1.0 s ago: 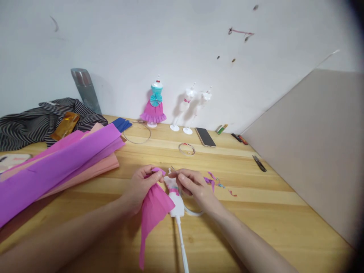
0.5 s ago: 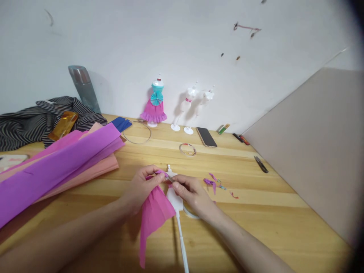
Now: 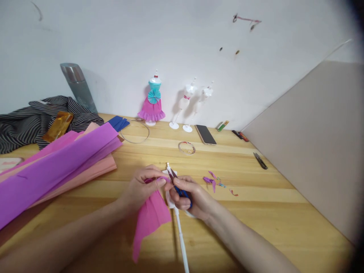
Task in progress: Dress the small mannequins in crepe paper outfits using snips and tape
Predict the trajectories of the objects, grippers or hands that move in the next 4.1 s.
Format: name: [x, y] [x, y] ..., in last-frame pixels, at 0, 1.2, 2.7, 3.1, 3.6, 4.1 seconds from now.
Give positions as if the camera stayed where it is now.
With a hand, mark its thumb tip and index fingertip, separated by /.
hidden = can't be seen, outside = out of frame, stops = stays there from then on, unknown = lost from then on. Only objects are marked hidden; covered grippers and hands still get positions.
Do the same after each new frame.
pink crepe paper piece: [151, 216] [153, 219] [150, 215] [143, 205] [147, 187] [149, 183]
white mannequin with pink waistband: [171, 196] [171, 196] [171, 196] [171, 196] [171, 196] [176, 185]
blue thread snips: [180, 190] [182, 179] [186, 169] hidden hidden hidden
small purple crepe strip: [166, 178] [166, 179] [165, 178] [158, 172] [160, 164] [163, 159]
left hand: [167, 180]/[170, 180] [169, 180]/[166, 182] [163, 176]/[161, 184] [161, 169]/[158, 175] [165, 163]/[160, 169] [165, 157]/[164, 162]
right hand: [173, 179]/[168, 189] [170, 183]/[174, 188] [177, 173]/[180, 178] [184, 166]/[180, 167] [177, 168]/[175, 173] [173, 160]/[177, 165]

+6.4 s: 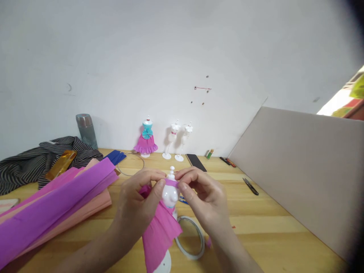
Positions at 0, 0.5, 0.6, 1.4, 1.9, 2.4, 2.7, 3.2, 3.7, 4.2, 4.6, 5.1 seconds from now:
pink crepe paper piece: [159, 233] [159, 233] [158, 233] [156, 236] [158, 233] [157, 236] [157, 236] [155, 236] [155, 237] [154, 236] [153, 248] [149, 241]
white mannequin with pink waistband: [170, 200] [170, 200] [170, 200] [170, 205] [170, 204] [171, 206] [172, 206] [170, 206] [171, 207] [171, 207] [174, 222] [171, 214]
small purple crepe strip: [171, 183] [171, 183] [171, 183] [170, 188] [172, 187] [172, 185] [173, 185] [171, 185] [172, 186] [172, 185] [177, 202] [172, 194]
left hand: [160, 180]/[167, 186] [159, 180]/[165, 187] [159, 180]/[165, 186] [159, 183]/[165, 190] [160, 182]/[167, 189] [161, 183]/[167, 190] [162, 184]/[167, 190] [159, 184]/[162, 193] [160, 184]/[164, 192] [160, 184]/[163, 189] [166, 194]/[165, 202] [165, 188]/[165, 194]
right hand: [180, 183]/[181, 193] [180, 181]/[180, 189] [180, 182]/[180, 190] [175, 184]/[179, 192] [182, 194]/[179, 201] [183, 189]/[183, 199] [184, 186]/[184, 197] [179, 184]/[183, 191] [178, 183]/[184, 190] [177, 181]/[185, 188] [176, 190]/[180, 193] [184, 194]/[178, 194]

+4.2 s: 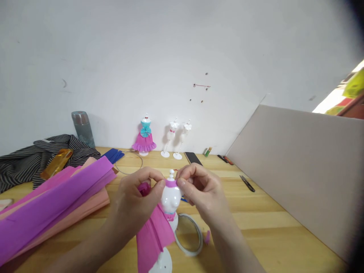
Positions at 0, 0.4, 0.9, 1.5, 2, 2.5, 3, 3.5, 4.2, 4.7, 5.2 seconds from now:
pink crepe paper piece: [153, 235] [153, 248] [148, 241] [148, 241] [131, 236] [138, 228] [144, 239] [128, 200] [129, 189] [123, 194] [121, 202]
white mannequin with pink waistband: [171, 206] [174, 221] [170, 214] [168, 212] [164, 213] [163, 211] [165, 209] [171, 179] [166, 169] [165, 169] [158, 169]
small purple crepe strip: [171, 184] [176, 200] [171, 192] [169, 190] [167, 191] [166, 188] [167, 185] [176, 161] [171, 153] [171, 152] [159, 148]
left hand: [158, 182]/[162, 187] [166, 193]/[164, 200] [165, 187]/[164, 193] [162, 186]/[160, 192] [162, 189]/[159, 191] [159, 180]/[157, 183] [159, 187]/[167, 184] [141, 154]/[144, 164] [144, 158]/[144, 158] [140, 157]/[141, 162] [139, 157]/[142, 168]
right hand: [176, 180]/[184, 186] [176, 188]/[179, 192] [184, 192]/[178, 193] [176, 191]/[167, 191] [174, 196]/[168, 191] [172, 192]/[169, 183] [172, 189]/[165, 187] [179, 167]/[174, 165] [163, 172]/[166, 164] [156, 186]/[157, 169] [154, 180]/[155, 174]

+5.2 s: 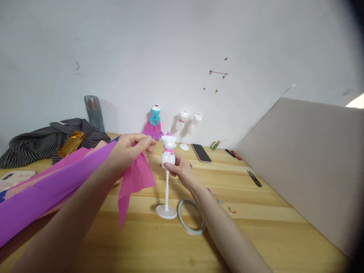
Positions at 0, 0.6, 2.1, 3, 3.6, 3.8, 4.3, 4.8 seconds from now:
pink crepe paper piece: [135, 178] [149, 192] [155, 174] [147, 168] [143, 146] [141, 143] [117, 131] [137, 141]
white mannequin with pink waistband: [168, 154] [162, 181] [138, 193] [138, 193] [136, 187] [138, 180] [152, 164] [162, 161]
small purple crepe strip: [169, 134] hidden hidden hidden hidden hidden hidden [161, 140]
left hand: [153, 138]/[154, 150] [164, 170]/[162, 177] [150, 164]/[142, 163] [141, 161]/[140, 158] [135, 137]/[135, 137] [131, 133]/[131, 133] [107, 122]/[106, 121] [129, 127]/[134, 128]
right hand: [164, 164]/[164, 159] [157, 182]/[161, 183] [162, 169]/[168, 176] [157, 169]/[160, 177] [141, 193]/[147, 192] [145, 187]/[147, 184] [157, 170]/[156, 170] [156, 170]/[162, 169]

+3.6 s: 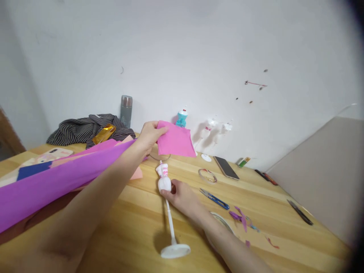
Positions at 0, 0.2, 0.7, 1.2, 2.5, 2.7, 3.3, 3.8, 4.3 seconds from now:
pink crepe paper piece: [175, 140] [177, 135] [156, 121] [175, 131] [186, 138] [170, 120] [180, 153] [191, 177] [204, 168]
white mannequin with pink waistband: [164, 180] [167, 174] [187, 158] [198, 157] [204, 163] [204, 158] [219, 145] stops
small purple crepe strip: hidden hidden hidden [200, 134] [218, 140] [214, 137] stops
left hand: [169, 130]/[169, 130] [168, 124]/[168, 124] [149, 111]/[149, 109] [171, 116]/[175, 118] [174, 122]/[178, 121] [161, 105]/[164, 103] [202, 135]/[200, 137] [208, 168]/[198, 164] [196, 148]/[193, 147]
right hand: [164, 191]/[170, 191] [168, 186]/[171, 184] [187, 168]/[184, 169] [186, 168]/[191, 168] [190, 169]/[193, 163] [190, 168]/[192, 161] [211, 165]/[217, 148] [206, 188]/[207, 173] [230, 159]/[227, 159]

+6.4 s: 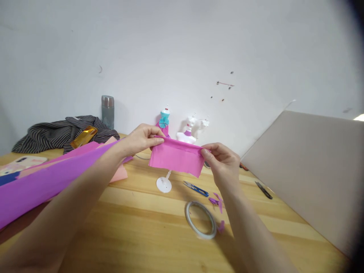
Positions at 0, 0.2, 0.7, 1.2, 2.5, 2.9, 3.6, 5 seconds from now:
left hand: [166, 143]/[163, 144] [165, 144]/[165, 144] [162, 151]/[163, 153] [166, 149]/[163, 151] [165, 149]/[162, 149] [166, 149]/[163, 150] [166, 151]/[165, 151] [171, 142]/[170, 142]
right hand: [200, 149]/[201, 152] [198, 150]/[198, 153] [192, 157]/[192, 160] [197, 156]/[197, 157] [193, 150]/[194, 152] [194, 151]/[195, 152] [195, 153]/[196, 154] [190, 157]/[191, 158]

